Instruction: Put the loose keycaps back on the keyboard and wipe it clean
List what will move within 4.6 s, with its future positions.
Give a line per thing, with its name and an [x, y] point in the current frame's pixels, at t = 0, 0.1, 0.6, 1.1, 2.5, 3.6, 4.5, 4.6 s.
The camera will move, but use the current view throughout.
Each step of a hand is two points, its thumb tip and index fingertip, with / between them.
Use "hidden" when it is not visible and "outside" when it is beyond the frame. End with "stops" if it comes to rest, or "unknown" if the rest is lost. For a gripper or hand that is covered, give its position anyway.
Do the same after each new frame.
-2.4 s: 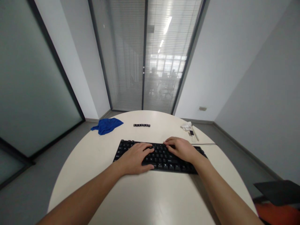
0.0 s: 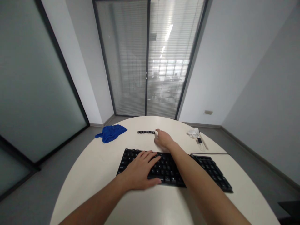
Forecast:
black keycap: [154, 133] [154, 132] [158, 138] [169, 149] [167, 153] [168, 155] hidden hidden
right hand: [156, 139]/[156, 130] [153, 138]/[155, 129] [159, 139]/[159, 139] [170, 150]/[169, 150] [167, 154]/[165, 152] [166, 169]/[166, 157] [171, 191]/[164, 156] [171, 191]/[164, 156]

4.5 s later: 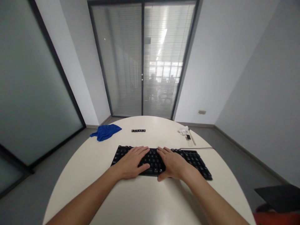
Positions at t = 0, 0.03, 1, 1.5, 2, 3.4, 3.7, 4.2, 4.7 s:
black keycap: [144, 131] [144, 131] [147, 137] [149, 141] [151, 148] stops
right hand: [159, 181]/[154, 151] [159, 181]/[154, 151] [161, 181]/[156, 151] [160, 180]/[155, 151] [160, 181]/[156, 151] [156, 179]/[154, 150] [155, 179]/[153, 149] [154, 178]/[153, 149] [150, 177]/[154, 151]

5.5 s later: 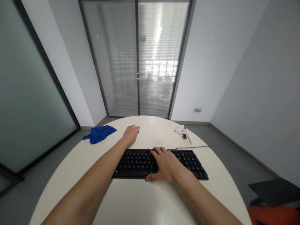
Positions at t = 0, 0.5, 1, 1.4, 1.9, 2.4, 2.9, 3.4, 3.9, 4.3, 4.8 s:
black keycap: [138, 131] [139, 137] [142, 148] [144, 148] [144, 149] [144, 149] [144, 149] [143, 151] hidden hidden hidden
black keycap: [135, 131] [135, 131] [135, 131] [135, 131] [135, 131] [135, 131] [135, 131] [135, 131] [136, 131] [137, 131] [138, 141]
left hand: [137, 132]/[141, 130] [139, 137]/[140, 137] [143, 146]/[145, 144] [144, 149]/[146, 147] [144, 149]/[147, 148] [144, 149]/[146, 148] [141, 149]/[145, 150] [139, 150]/[144, 151] [136, 135]/[138, 133] [136, 132]/[137, 133] [137, 142]/[140, 140]
right hand: [145, 179]/[150, 152] [146, 180]/[150, 153] [146, 182]/[148, 149] [146, 181]/[147, 150] [145, 180]/[147, 150] [145, 178]/[146, 150] stops

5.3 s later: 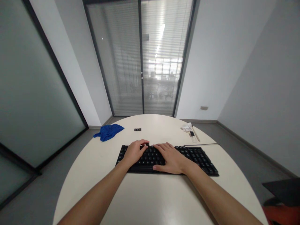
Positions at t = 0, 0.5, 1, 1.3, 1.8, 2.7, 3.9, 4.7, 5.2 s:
left hand: [146, 146]/[150, 142] [147, 147]/[152, 146] [148, 147]/[151, 146] [148, 146]/[150, 146] [148, 147]/[151, 146] [148, 147]/[150, 146] [148, 147]/[151, 146] [149, 147]/[150, 150] [145, 139]/[146, 140]

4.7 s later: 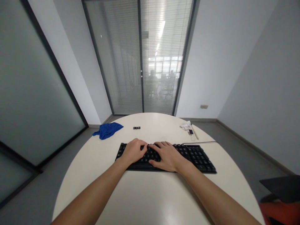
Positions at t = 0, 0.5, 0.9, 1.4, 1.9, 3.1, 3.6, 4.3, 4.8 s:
black keycap: [139, 128] [139, 128] [140, 128] [143, 132] [143, 143] [143, 143] [143, 145] [143, 145] hidden
left hand: [147, 145]/[149, 147] [144, 137]/[145, 139] [139, 129]/[142, 127] [142, 132]/[143, 133] [143, 143]/[145, 141] [143, 142]/[146, 142] [141, 147]/[146, 144] [142, 145]/[145, 142] [135, 129]/[137, 127]

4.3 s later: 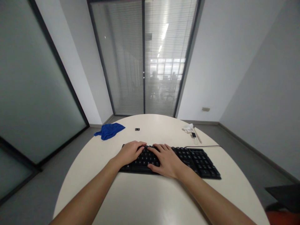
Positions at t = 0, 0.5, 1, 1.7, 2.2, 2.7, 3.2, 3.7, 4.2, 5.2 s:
black keycap: [139, 129] [139, 129] [141, 133] [140, 145] [141, 146] [141, 146] [141, 147] hidden hidden hidden
left hand: [144, 147]/[147, 145] [137, 131]/[139, 128] [140, 133]/[142, 134] [140, 144]/[142, 142] [140, 146]/[143, 144] [140, 146]/[143, 146] [140, 149]/[144, 147] [142, 151]/[145, 150] [142, 144]/[143, 144] [138, 135]/[138, 136]

